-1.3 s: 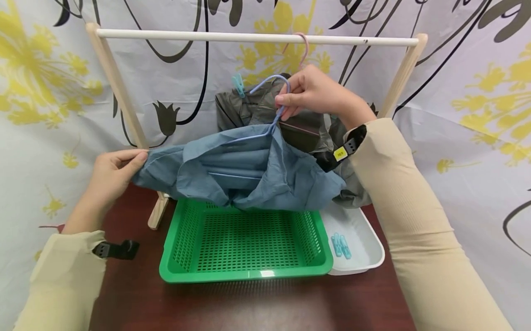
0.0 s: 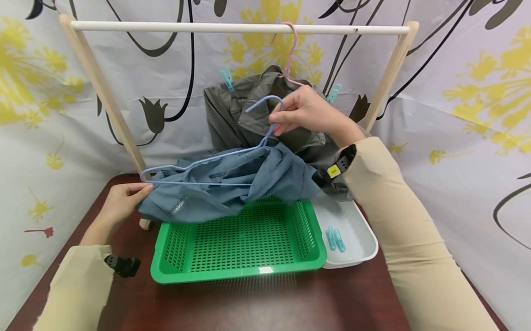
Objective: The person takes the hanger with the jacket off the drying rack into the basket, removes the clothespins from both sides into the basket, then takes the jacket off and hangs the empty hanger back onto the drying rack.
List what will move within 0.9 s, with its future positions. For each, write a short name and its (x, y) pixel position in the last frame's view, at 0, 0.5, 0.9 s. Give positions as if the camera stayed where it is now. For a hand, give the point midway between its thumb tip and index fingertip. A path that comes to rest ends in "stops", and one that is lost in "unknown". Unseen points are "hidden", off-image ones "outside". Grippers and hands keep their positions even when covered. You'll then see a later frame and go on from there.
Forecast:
blue wire hanger: (257, 156) (219, 134) (188, 113)
right hand: (276, 120) (244, 89) (219, 58)

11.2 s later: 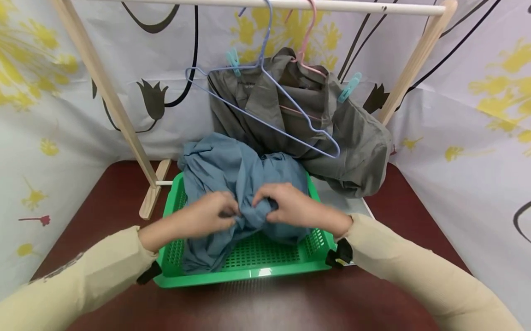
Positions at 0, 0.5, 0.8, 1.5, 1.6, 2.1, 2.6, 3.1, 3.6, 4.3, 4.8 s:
blue jacket: (237, 195) (241, 203) (243, 201) (241, 208) (241, 208) (241, 208) (241, 211) (242, 212) (244, 203) (245, 227) (246, 225)
left hand: (242, 217) (224, 266) (225, 262) (238, 226) (236, 215) (223, 159) (220, 161) (223, 161) (231, 139) (237, 244) (237, 243)
right hand: (264, 209) (278, 256) (278, 259) (277, 227) (276, 217) (268, 168) (278, 166) (282, 164) (277, 157) (270, 214) unknown

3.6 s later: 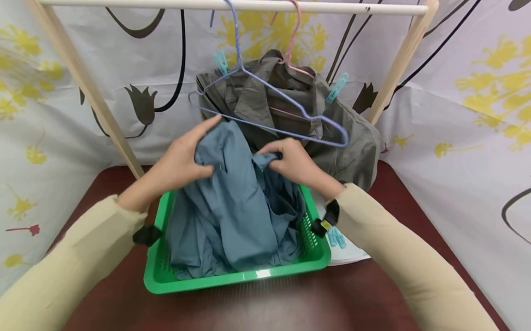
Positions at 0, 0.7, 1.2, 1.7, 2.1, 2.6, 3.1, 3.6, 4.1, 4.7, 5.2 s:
blue jacket: (234, 206) (237, 229) (239, 228) (234, 230) stops
left hand: (220, 142) (229, 247) (229, 246) (221, 228) (195, 196) (140, 143) (98, 101) (88, 91) stops
right hand: (267, 159) (262, 216) unknown

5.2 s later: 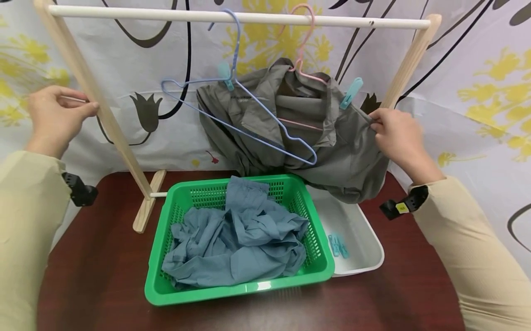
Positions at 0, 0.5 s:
gray jacket: (292, 131) (304, 132)
pink wire hanger: (300, 74) (324, 75)
turquoise clothespin: (351, 94) (377, 101)
turquoise clothespin: (226, 75) (240, 72)
right hand: (376, 120) (398, 132)

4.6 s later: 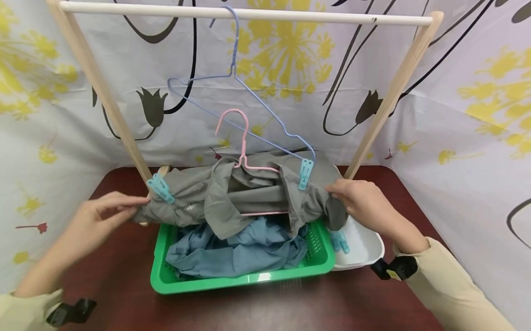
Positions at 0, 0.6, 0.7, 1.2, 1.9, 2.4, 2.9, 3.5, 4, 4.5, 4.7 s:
pink wire hanger: (244, 166) (239, 187) stops
turquoise clothespin: (305, 174) (289, 190) (289, 191) (287, 190) (285, 192) (288, 191) (295, 183) (334, 196) (362, 214) (354, 239) (351, 239)
turquoise clothespin: (161, 188) (172, 207) stops
left hand: (145, 206) (159, 231) stops
right hand: (333, 193) (318, 210) (318, 212) (312, 209) (287, 188) (290, 184) (303, 172) (343, 185) (369, 207) (361, 231) (352, 230)

